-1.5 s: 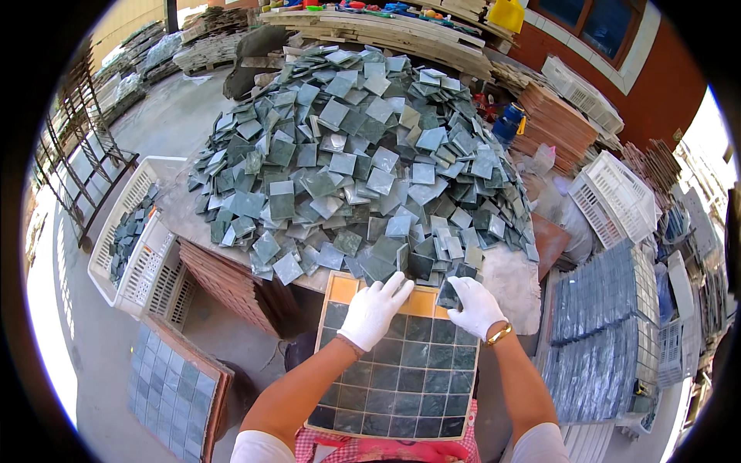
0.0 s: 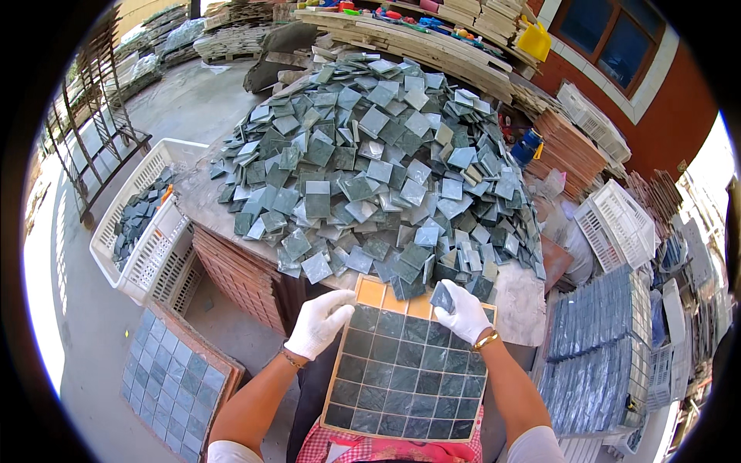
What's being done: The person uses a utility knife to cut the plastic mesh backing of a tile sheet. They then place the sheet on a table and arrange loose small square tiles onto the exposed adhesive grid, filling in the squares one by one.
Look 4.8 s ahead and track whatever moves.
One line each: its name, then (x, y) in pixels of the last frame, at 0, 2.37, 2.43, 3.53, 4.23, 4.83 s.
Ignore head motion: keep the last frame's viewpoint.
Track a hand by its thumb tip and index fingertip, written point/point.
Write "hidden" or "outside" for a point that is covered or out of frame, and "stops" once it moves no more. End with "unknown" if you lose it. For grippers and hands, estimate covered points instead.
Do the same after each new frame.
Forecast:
dark green square tile: (443, 297) (480, 320) stops
dark green square tile: (408, 287) (444, 311) (442, 310) (442, 310) hidden hidden
gray-green square tile: (386, 270) (386, 270) (386, 270) (405, 278) (396, 298) (396, 298)
left hand: (348, 310)/(352, 296) (435, 323)/(441, 305) (435, 328)/(440, 311) (405, 291)/(403, 264) (396, 311)/(400, 283) (376, 323)/(377, 301)
right hand: (437, 306)/(445, 282) (465, 313)/(462, 304) (459, 305)/(456, 296) (424, 321)/(427, 298) (410, 290)/(417, 265) (420, 282)/(427, 269)

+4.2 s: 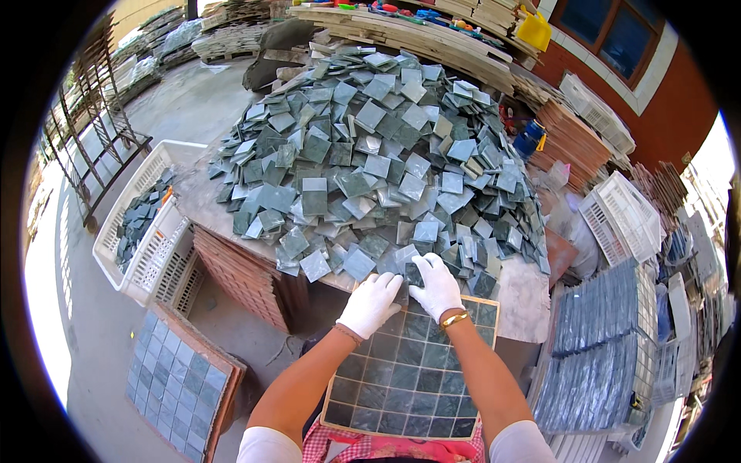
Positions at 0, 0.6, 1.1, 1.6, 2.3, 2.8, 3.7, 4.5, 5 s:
gray-green square tile: (397, 295) (396, 296) (369, 297) (370, 292) stops
gray-green square tile: (415, 274) (418, 276) (391, 290) (383, 287) (402, 287) (394, 294) (402, 295) stops
left hand: (397, 308)/(401, 280) (377, 321)/(377, 299) (353, 321)/(351, 303) (364, 325)/(362, 301) (379, 326)/(370, 297) (369, 323)/(366, 300) (343, 338)/(338, 312) (402, 342)/(400, 306) (408, 399)/(411, 363)
right hand: (412, 287)/(418, 261) (422, 279)/(429, 265) (383, 288)/(383, 283) (374, 298)/(383, 285) (399, 296)/(405, 284) (396, 307)/(400, 281) (402, 339)/(421, 306) (489, 364)/(497, 345) (464, 389)/(467, 377)

